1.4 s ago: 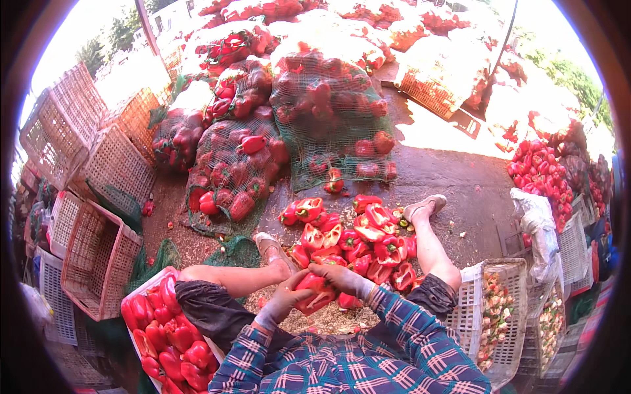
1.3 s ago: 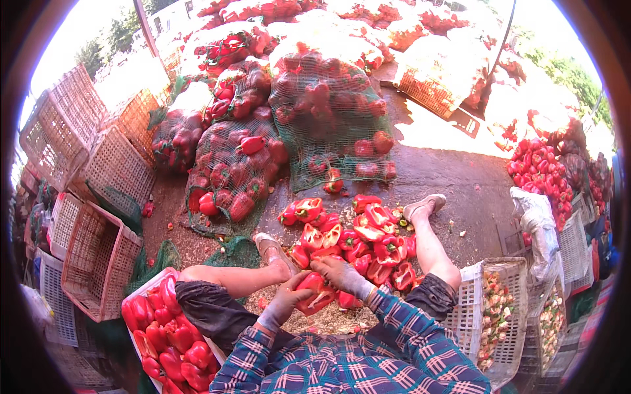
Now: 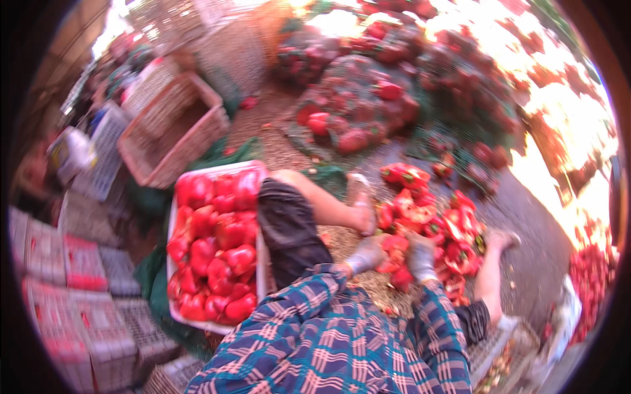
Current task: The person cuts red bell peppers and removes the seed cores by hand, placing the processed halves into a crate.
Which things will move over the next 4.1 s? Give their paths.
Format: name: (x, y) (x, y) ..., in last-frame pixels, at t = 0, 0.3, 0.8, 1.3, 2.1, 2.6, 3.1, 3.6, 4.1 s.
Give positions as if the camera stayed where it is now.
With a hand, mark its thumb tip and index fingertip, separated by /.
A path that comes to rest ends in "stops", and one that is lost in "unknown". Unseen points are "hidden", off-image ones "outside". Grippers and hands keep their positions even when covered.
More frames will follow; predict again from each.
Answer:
red bell pepper: (392, 252) (304, 175) (218, 188) hidden hidden hidden hidden hidden hidden
split red bell pepper: (460, 256) (460, 256) (460, 256) (460, 256) (464, 251) (411, 241) (410, 245) (402, 237) (398, 230)
left hand: (386, 254)/(391, 240) (304, 200)/(293, 164) (224, 191)/(212, 173) (389, 221)/(395, 197) (399, 264)/(403, 256) (403, 224)/(418, 234) (399, 237)/(411, 233) (389, 232)/(401, 233) (390, 224)/(398, 222)
right hand: (407, 246)/(409, 242) (446, 230)/(450, 222) (511, 283)/(518, 278) (504, 291)/(517, 284) (463, 249)/(465, 250) (410, 265)/(409, 258) (396, 279)/(391, 269) (398, 256)/(396, 239) (397, 239)/(405, 222)

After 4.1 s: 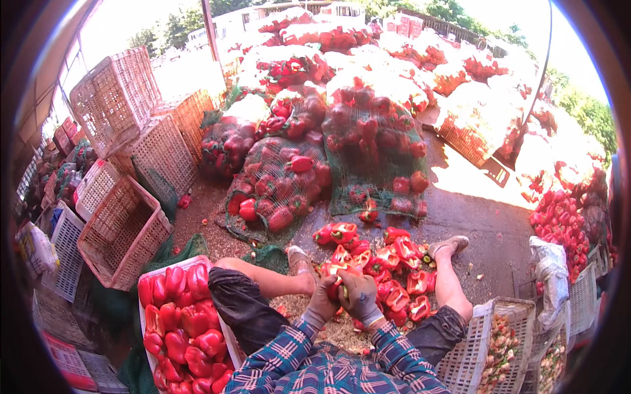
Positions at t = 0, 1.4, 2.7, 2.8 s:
split red bell pepper: (336, 282) (334, 273) (151, 301) (146, 306)
left hand: (330, 279)/(338, 275) (330, 279)/(323, 263) (139, 314)/(126, 286) (134, 318)/(117, 291)
right hand: (339, 289)/(340, 273) (337, 278)/(339, 271) (325, 287)/(319, 276) (328, 286)/(321, 276)

